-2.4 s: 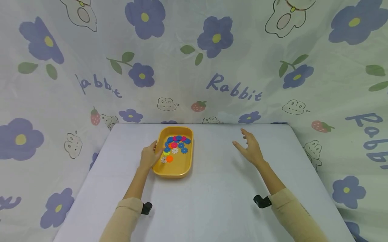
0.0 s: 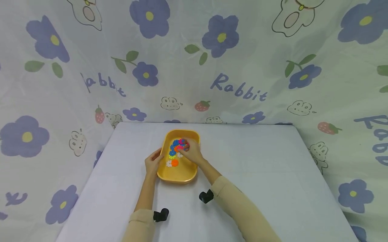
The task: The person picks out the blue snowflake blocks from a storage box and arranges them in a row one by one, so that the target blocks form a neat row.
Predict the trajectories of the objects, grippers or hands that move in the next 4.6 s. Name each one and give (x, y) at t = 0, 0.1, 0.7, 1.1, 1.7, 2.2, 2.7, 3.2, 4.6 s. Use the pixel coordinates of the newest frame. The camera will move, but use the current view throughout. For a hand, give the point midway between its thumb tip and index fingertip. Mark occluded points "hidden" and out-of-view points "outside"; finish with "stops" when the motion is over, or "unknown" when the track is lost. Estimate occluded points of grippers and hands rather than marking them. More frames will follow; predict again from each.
blue snowflake block: (173, 153) (173, 153) (173, 153) (173, 153) (172, 153) (172, 155) (172, 156) (173, 149) (188, 148)
right hand: (175, 145) (174, 145) (168, 149) (168, 152) (168, 155) (164, 156) (164, 158) (166, 149) (183, 150)

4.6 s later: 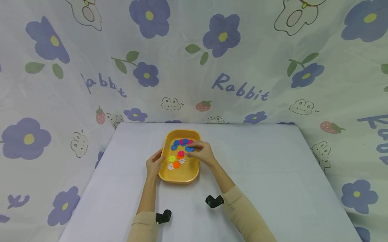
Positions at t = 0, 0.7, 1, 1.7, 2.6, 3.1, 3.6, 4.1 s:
blue snowflake block: (190, 149) (205, 145) (211, 145) (214, 147) (212, 148) stops
right hand: (184, 151) (201, 146) (206, 146) (210, 147) (210, 148) (208, 149) (204, 145) (187, 141)

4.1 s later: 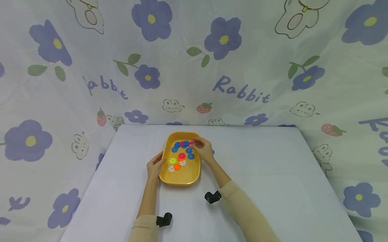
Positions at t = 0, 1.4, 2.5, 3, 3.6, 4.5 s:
blue snowflake block: (175, 150) (175, 150) (174, 156) (173, 158) (171, 160) (173, 154)
right hand: (188, 143) (172, 152) (168, 157) (169, 160) (166, 162) (167, 154)

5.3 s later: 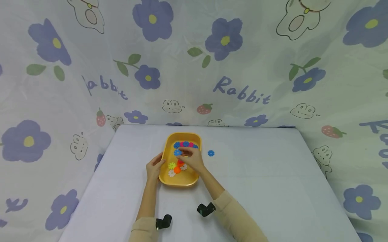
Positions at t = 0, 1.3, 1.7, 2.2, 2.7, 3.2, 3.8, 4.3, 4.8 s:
blue snowflake block: (178, 153) (217, 149) (219, 151) (219, 152) (218, 153) stops
right hand: (174, 154) (215, 151) (217, 152) (216, 153) (216, 154) (217, 155) (217, 156) (217, 156) (217, 152)

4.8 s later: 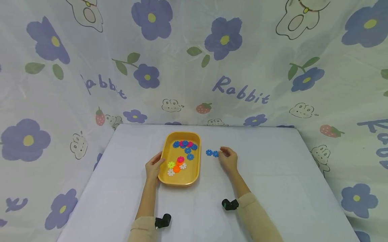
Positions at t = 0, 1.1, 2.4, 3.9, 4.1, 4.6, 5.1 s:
blue snowflake block: (176, 145) (176, 145) (175, 145) (171, 159) stops
right hand: (216, 151) (178, 142) (171, 147) (166, 161) (166, 162) (165, 162) (164, 159)

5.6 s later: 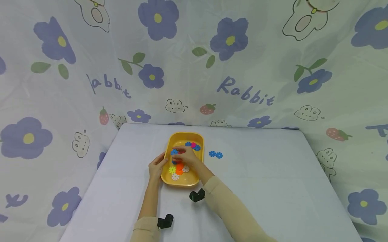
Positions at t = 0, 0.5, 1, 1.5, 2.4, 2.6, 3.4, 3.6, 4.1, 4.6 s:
blue snowflake block: (175, 153) (175, 158) (182, 156) (187, 153) (192, 154) (198, 153) (225, 152) (229, 153) (234, 158) (233, 160)
right hand: (168, 153) (168, 159) (176, 157) (180, 153) (183, 155) (190, 154) (219, 153) (223, 153) (225, 157) (229, 160)

